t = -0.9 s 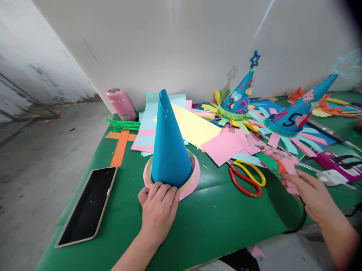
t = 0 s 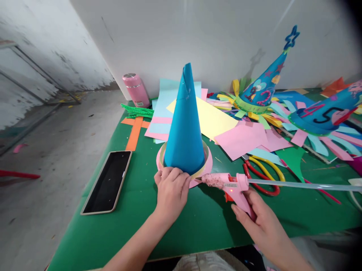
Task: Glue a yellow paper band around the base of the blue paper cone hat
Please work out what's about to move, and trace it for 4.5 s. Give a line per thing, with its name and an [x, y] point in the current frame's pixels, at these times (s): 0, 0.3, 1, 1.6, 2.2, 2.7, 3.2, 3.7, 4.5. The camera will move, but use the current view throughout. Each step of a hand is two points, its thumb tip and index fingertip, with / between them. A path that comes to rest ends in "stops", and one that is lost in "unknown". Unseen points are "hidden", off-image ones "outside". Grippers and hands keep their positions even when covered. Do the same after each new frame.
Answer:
pink hot glue gun: [232, 185] [228, 190] [229, 190] [230, 189] [229, 190] [232, 188] [224, 192] [233, 187] [284, 163]
right hand: [235, 205]/[233, 188] [233, 209]/[231, 189] [233, 210]/[232, 185] [233, 209]/[227, 190] [231, 209]/[226, 194] [234, 209]/[230, 193] [228, 212]/[224, 196] [235, 208]/[234, 189] [286, 171]/[294, 163]

